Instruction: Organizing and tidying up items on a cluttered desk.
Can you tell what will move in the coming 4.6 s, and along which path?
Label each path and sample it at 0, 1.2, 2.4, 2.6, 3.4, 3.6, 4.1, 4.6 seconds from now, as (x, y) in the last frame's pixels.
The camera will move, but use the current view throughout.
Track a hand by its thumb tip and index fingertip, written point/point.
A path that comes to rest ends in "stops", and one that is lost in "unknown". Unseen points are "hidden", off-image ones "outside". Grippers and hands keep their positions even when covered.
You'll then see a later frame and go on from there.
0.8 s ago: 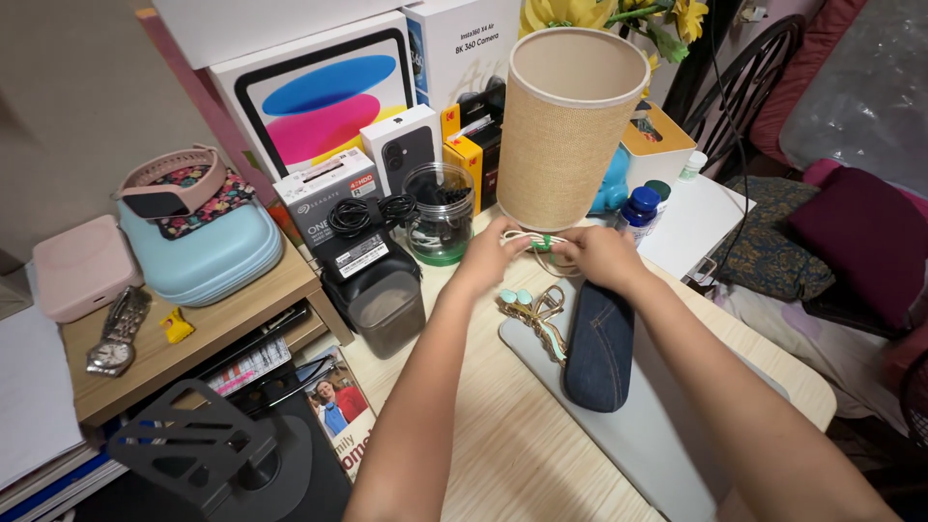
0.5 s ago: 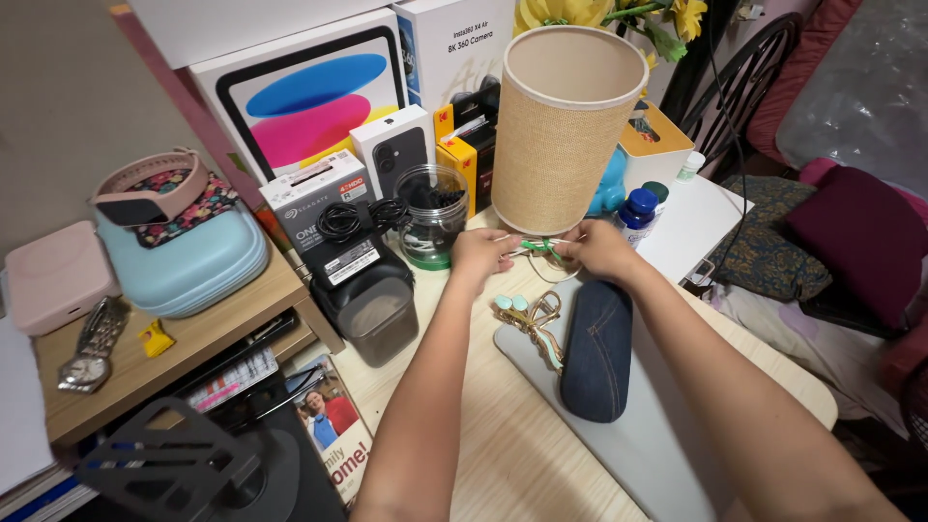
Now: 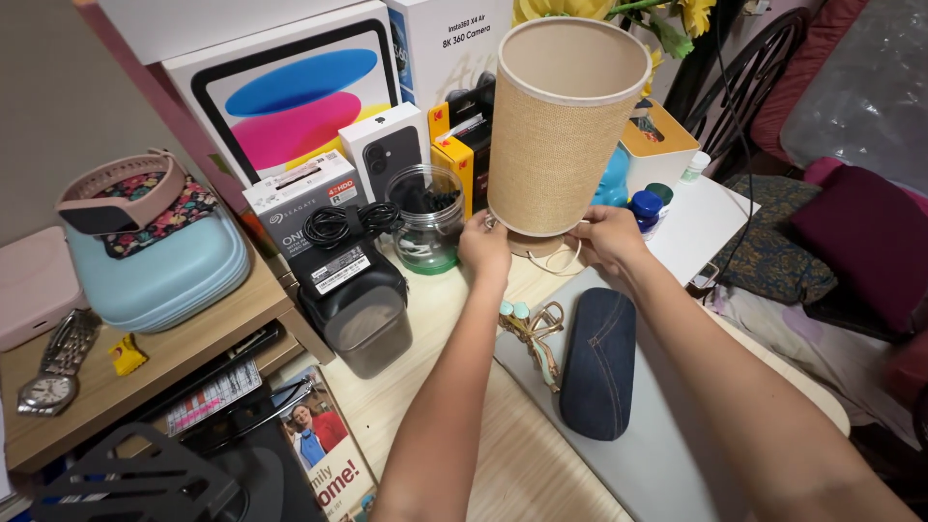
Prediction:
table lamp with burlap shade: (560, 141) (560, 141) (590, 139) (578, 146) (610, 164) (604, 166) (567, 151) (534, 160)
bundled white lamp cord with green tie: (539, 241) (603, 225) (477, 288) (479, 312) (495, 347) (490, 368) (508, 303) (571, 250)
left hand: (504, 219)/(487, 212) (615, 170)/(536, 65) (632, 141)/outside (622, 152)/outside (662, 201)/outside (658, 189)/outside (621, 152)/(528, 25) (575, 159)/(466, 32)
right hand: (572, 224)/(566, 217) (616, 239)/(624, 251) (574, 234)/(556, 219) (575, 217)/(555, 220) (582, 234)/(558, 226) (599, 251)/(596, 242) (487, 334)/(485, 333) (562, 254)/(558, 248)

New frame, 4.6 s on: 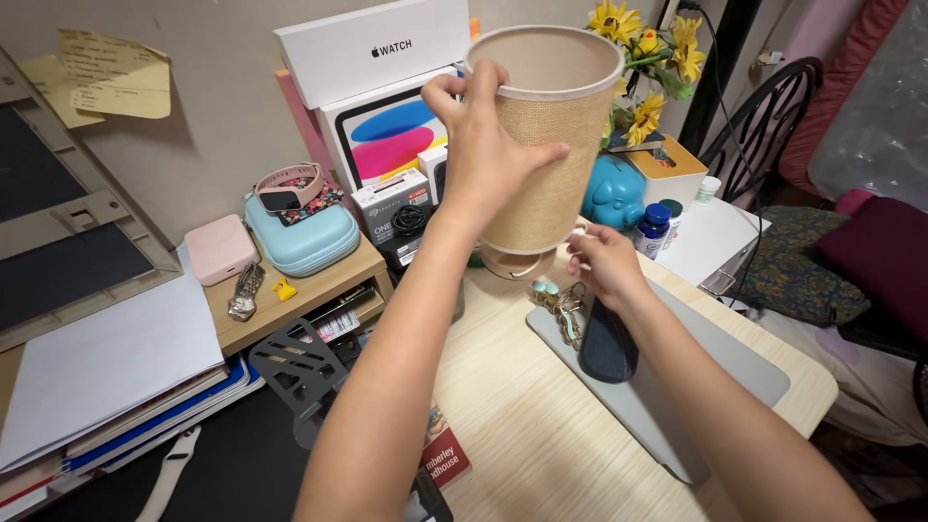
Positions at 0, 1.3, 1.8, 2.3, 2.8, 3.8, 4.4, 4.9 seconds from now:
table lamp with burlap shade: (539, 152) (565, 159) (570, 160) (555, 156) (546, 168) stops
left hand: (563, 149)/(499, 78) (583, 161)/(539, 109) (577, 169)/(543, 113) (535, 156)/(490, 104) (484, 196)/(431, 147) (79, 403)/(93, 390) outside (67, 429)/(80, 417)
right hand: (570, 239)/(567, 235) (550, 237)/(547, 220) (545, 236)/(539, 210) (555, 265)/(569, 259) (497, 275)/(524, 278) (247, 344)/(274, 347) (118, 404)/(144, 395) (264, 335)/(274, 331)

